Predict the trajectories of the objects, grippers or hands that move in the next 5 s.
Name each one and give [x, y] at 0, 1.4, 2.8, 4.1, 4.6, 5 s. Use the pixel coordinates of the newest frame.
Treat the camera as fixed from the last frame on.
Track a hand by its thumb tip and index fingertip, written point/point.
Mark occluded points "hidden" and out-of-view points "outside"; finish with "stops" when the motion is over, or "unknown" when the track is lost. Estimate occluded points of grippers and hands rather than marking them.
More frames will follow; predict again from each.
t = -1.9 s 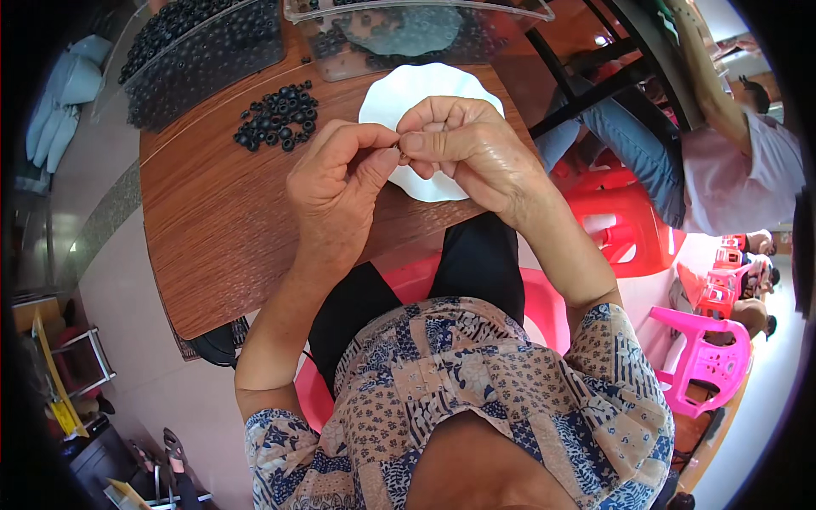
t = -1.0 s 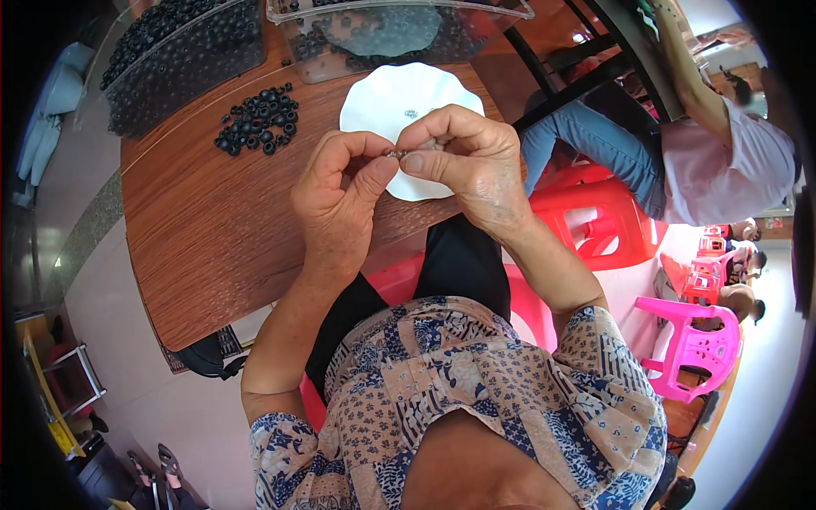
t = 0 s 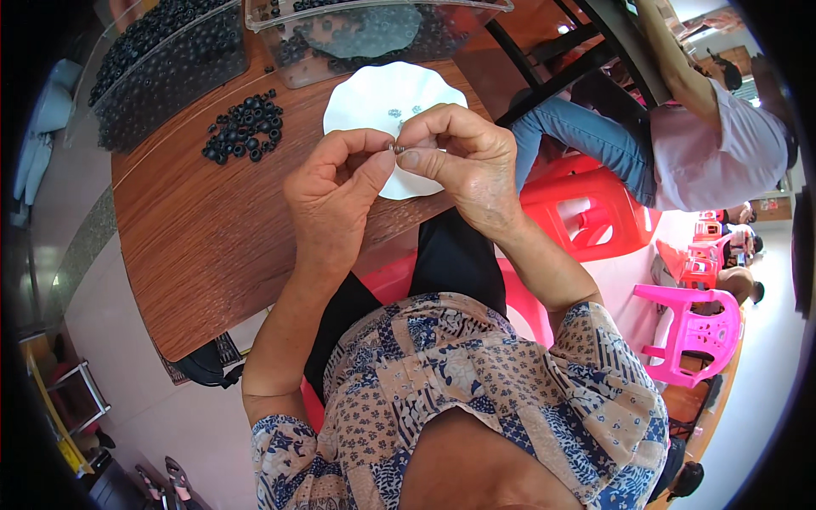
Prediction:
black round plastic bead: hidden [253, 167] [339, 195] [248, 177] [289, 185] [302, 189]
tiny metal spring: [396, 149] [384, 177] hidden hidden hidden hidden
left hand: [390, 155]/[388, 140] [256, 169]/[248, 159] [341, 204]/[344, 188] [241, 181]/[245, 167] [287, 188]/[289, 173] [303, 192]/[304, 176]
right hand: [403, 163]/[405, 141] [395, 178]/[391, 167] [346, 197]/[351, 186] [297, 151]/[286, 142] [305, 182]/[295, 170] [322, 186]/[310, 177]

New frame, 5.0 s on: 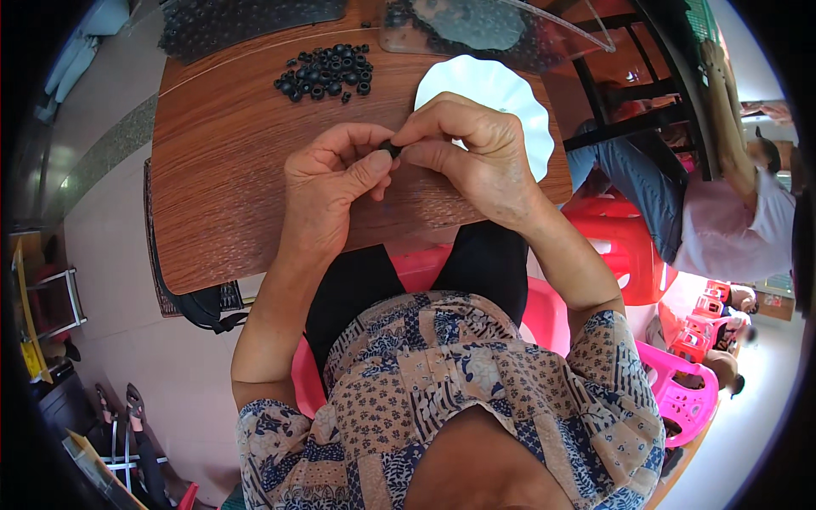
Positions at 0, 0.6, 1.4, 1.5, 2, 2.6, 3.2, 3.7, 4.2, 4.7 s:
black round plastic bead: [389, 149] [407, 160] [414, 162] [415, 162] [418, 162] [409, 153] [417, 166] [411, 165] [412, 182] hidden
left hand: [390, 152]/[392, 137] [405, 164]/[406, 145] [411, 162]/[413, 149] [410, 162]/[413, 148] [415, 165]/[417, 152] [411, 159]/[409, 141] [417, 170]/[416, 152] [408, 166]/[387, 112] [420, 182]/[398, 132] [396, 155]/[392, 135]
right hand: [410, 153]/[403, 140] [427, 160]/[422, 145] [428, 163]/[426, 149] [428, 164]/[427, 149] [433, 166]/[419, 141] [426, 161]/[423, 149] [435, 171]/[429, 153] [425, 173]/[404, 150] [420, 193]/[410, 178] [396, 187]/[389, 171]

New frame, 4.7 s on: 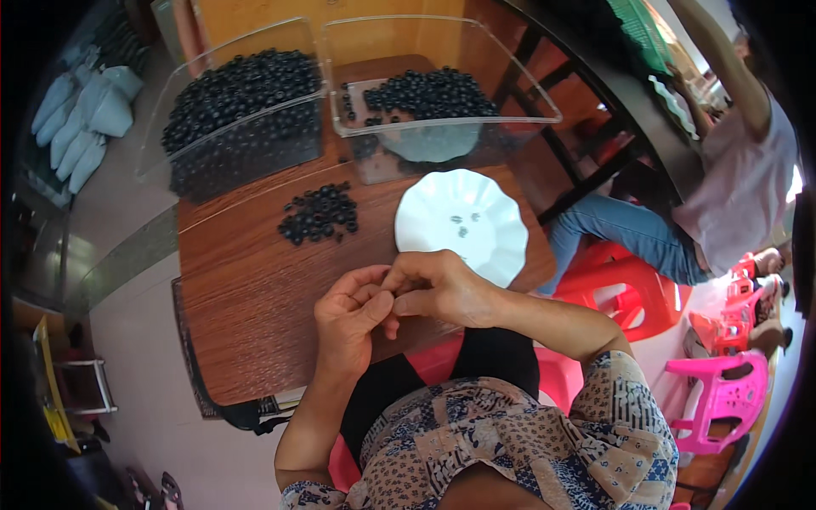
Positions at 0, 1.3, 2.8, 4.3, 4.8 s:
left hand: [389, 289]/[384, 269] [333, 237]/[329, 223] [356, 235]/[357, 222] [387, 290]/[372, 262] [386, 293]/[382, 261]
right hand: [393, 315]/[386, 302] [416, 266]/[412, 262] [441, 276]/[434, 271] [406, 293]/[391, 275] [405, 287]/[395, 276]

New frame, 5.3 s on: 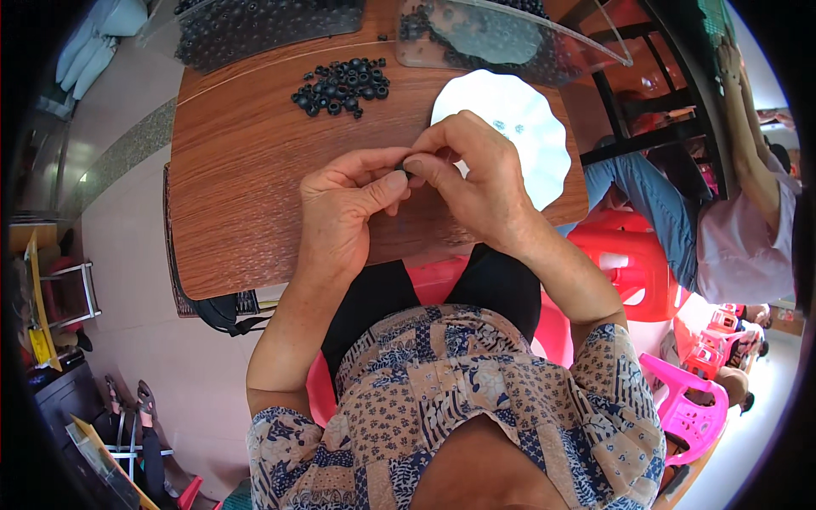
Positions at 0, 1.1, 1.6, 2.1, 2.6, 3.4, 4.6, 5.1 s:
black round plastic bead: [404, 171] [337, 150] [394, 164] [409, 172] [411, 173] [388, 154] [392, 152] [396, 157]
left hand: [402, 176]/[402, 147] [334, 152]/[340, 139] [397, 172]/[394, 152] [411, 179]/[413, 163] [414, 180]/[414, 164] [374, 153]/[390, 148] [380, 149]/[397, 148] [386, 155]/[401, 153]
right hand: [424, 160]/[424, 150] [382, 139]/[384, 136] [414, 158]/[411, 147] [423, 172]/[422, 162] [425, 177]/[426, 165] [404, 212]/[397, 198] [511, 168]/[508, 154] [488, 170]/[487, 158]

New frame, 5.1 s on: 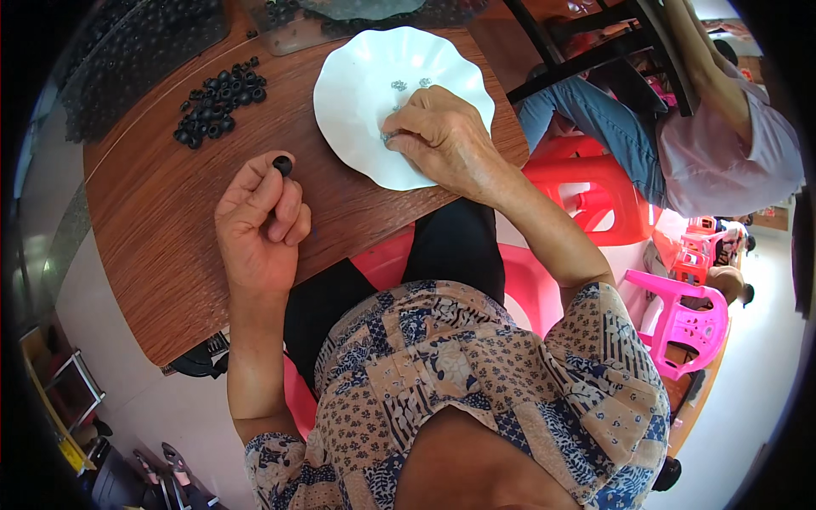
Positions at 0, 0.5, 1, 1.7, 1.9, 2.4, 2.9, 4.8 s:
black round plastic bead: [282, 164] [318, 136] [381, 118] [374, 116] [382, 118] [376, 101] [375, 103] [373, 151]
tangle of tiny metal springs: [386, 138] [384, 136] [384, 138] [385, 142] [391, 143] [395, 118] [393, 129] hidden
left hand: [270, 168]/[287, 158] [320, 140]/[318, 128] [384, 131]/[375, 111] [373, 118]/[375, 110] [380, 119]/[382, 114] [385, 108]/[375, 90] [383, 106]/[380, 99] [371, 155]/[373, 139]
right hand: [399, 140]/[393, 127] [396, 136]/[397, 127] [402, 128]/[392, 124] [406, 142]/[402, 133] [417, 146]/[410, 136] [414, 124]/[408, 111] [410, 136]/[413, 116] [395, 159]/[390, 141]

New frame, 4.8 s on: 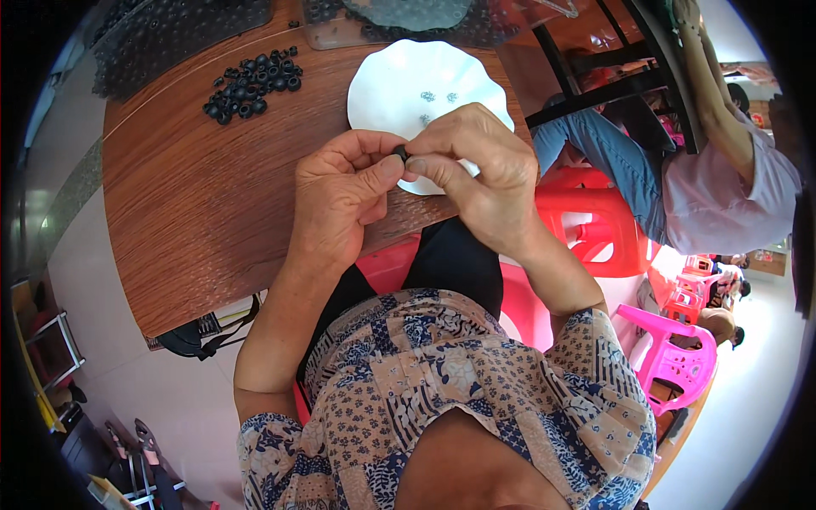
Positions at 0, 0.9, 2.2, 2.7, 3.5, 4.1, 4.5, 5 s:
black round plastic bead: [400, 153] [358, 126] [406, 160] [413, 171] [426, 186] [391, 170] hidden hidden
left hand: [398, 157]/[401, 143] [342, 128]/[372, 119] [404, 169]/[403, 148] [412, 177]/[410, 154] [423, 187]/[426, 174] [386, 165]/[390, 154] outside [184, 63]/[183, 44]
right hand: [421, 164]/[419, 146] [373, 174]/[367, 149] [427, 174]/[431, 149] [437, 187]/[436, 157] [438, 196]/[422, 163] [411, 180]/[398, 159] [443, 165]/[432, 158] [448, 165]/[440, 160]

